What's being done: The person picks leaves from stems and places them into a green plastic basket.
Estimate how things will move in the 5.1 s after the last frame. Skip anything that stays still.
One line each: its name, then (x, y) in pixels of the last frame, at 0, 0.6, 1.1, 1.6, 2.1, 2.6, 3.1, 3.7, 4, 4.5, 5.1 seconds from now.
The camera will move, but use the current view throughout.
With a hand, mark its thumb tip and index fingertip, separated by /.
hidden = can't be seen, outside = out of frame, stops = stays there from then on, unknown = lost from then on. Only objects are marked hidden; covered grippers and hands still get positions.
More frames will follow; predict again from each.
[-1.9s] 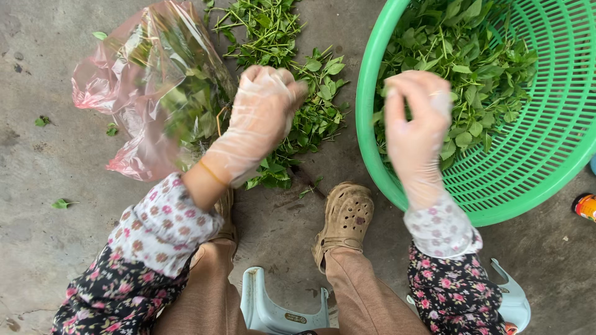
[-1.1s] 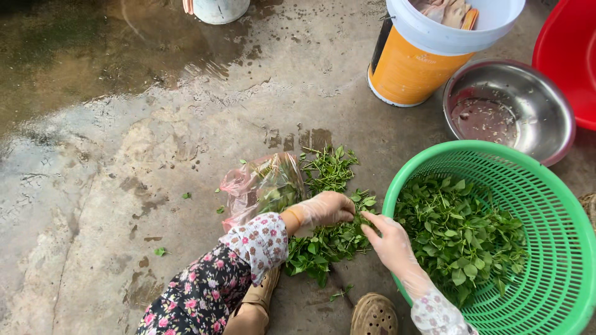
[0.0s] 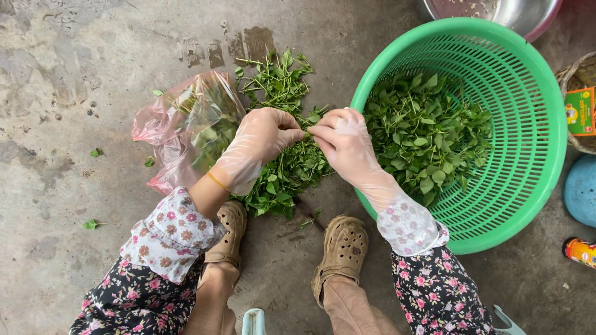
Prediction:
leafy green sprig: hidden hidden hidden hidden (287, 123) (320, 134) (341, 125) hidden hidden hidden hidden
leafy green sprig: hidden hidden hidden hidden hidden hidden hidden hidden (288, 169) (311, 158) (321, 141)
left hand: (300, 136)/(294, 131) (308, 137)/(303, 134) (310, 133)/(303, 133) (282, 148)/(279, 150) (265, 134)/(260, 128) (304, 144)/(301, 136) (335, 133)/(329, 130) (283, 138)/(283, 141) (271, 148)/(272, 145) (296, 146)/(294, 139) (294, 137)/(286, 134)
right hand: (315, 138)/(309, 130) (322, 125)/(319, 124) (323, 140)/(320, 134) (388, 137)/(397, 125) (375, 138)/(379, 130) (332, 139)/(330, 129) (348, 126)/(347, 124) (401, 123)/(403, 116) (386, 125)/(387, 117) (317, 160)/(314, 155) (340, 144)/(336, 139)

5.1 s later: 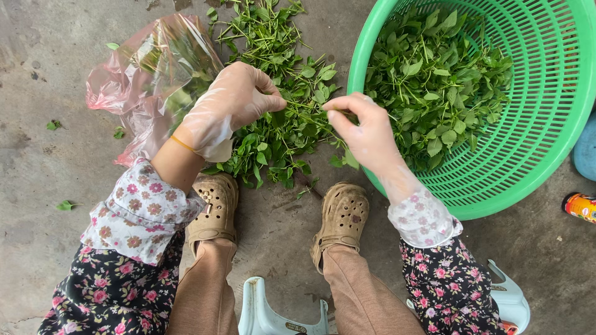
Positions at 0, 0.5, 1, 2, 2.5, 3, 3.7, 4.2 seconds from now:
leafy green sprig: (312, 110) (305, 107) (303, 99) (315, 98) (303, 84) (332, 93) hidden hidden
left hand: (281, 105)/(271, 102) (291, 109)/(281, 104) (282, 95)/(271, 93) (300, 98)/(293, 97) (283, 88)/(277, 90) (323, 100)/(315, 96) (291, 137)/(290, 131) (313, 137)/(314, 129)
right hand: (334, 114)/(329, 107) (318, 119)/(313, 110) (339, 118)/(339, 112) (332, 119)/(328, 112) (336, 99)/(336, 89) (345, 94)/(343, 92) (412, 103)/(418, 95) (329, 132)/(325, 120)

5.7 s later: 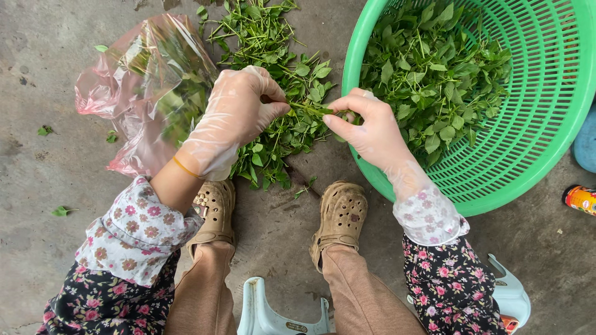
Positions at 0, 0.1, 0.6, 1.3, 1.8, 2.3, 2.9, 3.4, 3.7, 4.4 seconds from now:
leafy green sprig: (309, 110) (308, 111) (314, 98) (312, 95) hidden hidden hidden hidden hidden hidden
leafy green sprig: hidden hidden hidden hidden hidden (307, 139) (310, 113) (331, 99) hidden hidden
left hand: (285, 110)/(281, 100) (291, 113)/(286, 104) (300, 110)/(293, 103) (300, 96)/(295, 97) (292, 115)/(302, 107) (266, 104)/(267, 93) (268, 95)/(267, 84) (295, 101)/(296, 94) (270, 60)/(281, 24) (292, 115)/(290, 106)
right hand: (327, 123)/(331, 113) (322, 121)/(322, 113) (327, 94)/(329, 93) (323, 103)/(323, 95) (394, 100)/(407, 83) (338, 119)/(333, 111) (338, 114)/(334, 108) (349, 110)/(343, 108) (437, 82)/(457, 60) (329, 128)/(326, 120)

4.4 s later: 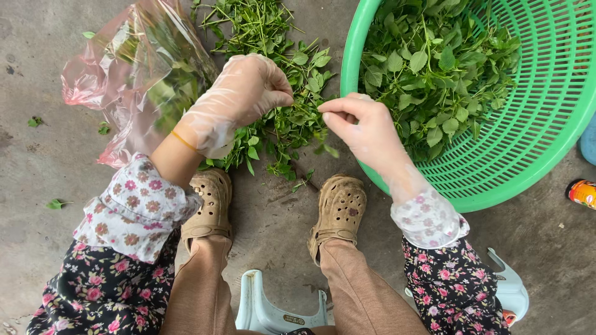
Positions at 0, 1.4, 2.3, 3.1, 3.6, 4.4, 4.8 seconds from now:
leafy green sprig: hidden hidden (297, 133) (290, 115) (294, 110) (310, 96) hidden
left hand: (288, 104)/(286, 95) (277, 123)/(282, 122) (273, 108)/(287, 89) (262, 119)/(263, 116) (262, 115)/(264, 110) (293, 103)/(294, 93) (261, 86)/(249, 45)
right hand: (327, 118)/(323, 110) (335, 124)/(332, 113) (305, 120)/(303, 134) (309, 110)/(304, 102) (316, 117)/(318, 112) (321, 104)/(320, 99) (384, 66)/(386, 51)

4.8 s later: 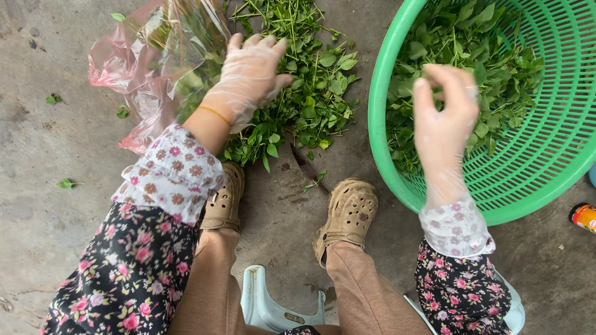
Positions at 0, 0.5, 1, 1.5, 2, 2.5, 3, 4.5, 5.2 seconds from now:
pink translucent plastic bag of greens: (163, 70) (178, 77) (189, 74) stops
bunch of leafy green stems: hidden hidden hidden (323, 129) (319, 143) stops
leafy green sprig: hidden hidden hidden hidden hidden (300, 116) (326, 87) (344, 95) (326, 74)
left hand: (289, 82)/(282, 40) (268, 126)/(266, 115) (297, 153)/(297, 137) (274, 124)/(273, 122) (269, 120)/(272, 105) (269, 111)/(264, 104) (278, 87)/(272, 90) (315, 92)/(311, 83) (304, 79)/(297, 74)
right hand: (420, 78)/(424, 64) (264, 150)/(272, 127) (330, 142)/(322, 131) (311, 174)/(303, 162) (327, 140)/(324, 124) (350, 117)/(347, 104) (380, 98)/(378, 87) (374, 109)/(370, 105) (396, 72)/(393, 70)

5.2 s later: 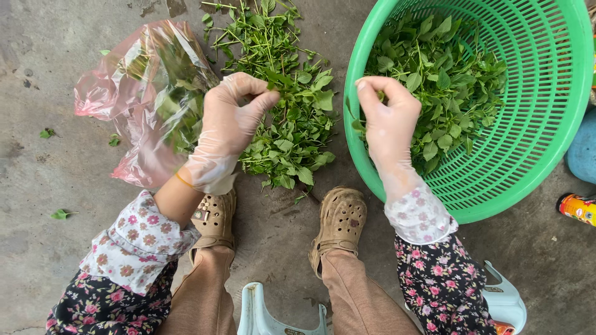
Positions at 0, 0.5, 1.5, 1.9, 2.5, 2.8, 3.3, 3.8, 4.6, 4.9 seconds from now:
leafy green sprig: (296, 91) (302, 107) hidden hidden hidden hidden hidden hidden hidden hidden
leafy green sprig: hidden hidden (279, 141) (281, 139) (299, 141) (317, 137) (300, 130) (306, 127) (361, 105) hidden
left hand: (276, 98)/(269, 94) (289, 105)/(283, 111) (247, 151)/(247, 152) (258, 146)/(255, 134) (290, 148)/(285, 145) (292, 143)/(287, 139) (297, 126)/(293, 130) (299, 129)/(295, 135) (306, 119)/(304, 123) (266, 130)/(270, 130)
right hand: (361, 84)/(358, 82) (314, 115)/(314, 106) (385, 98)/(385, 83) (345, 114)/(344, 103) (306, 145)/(306, 141) (341, 104)/(339, 102) (305, 134)/(308, 131) (312, 129)/(314, 124) (372, 92)/(368, 88) (403, 99)/(410, 84)

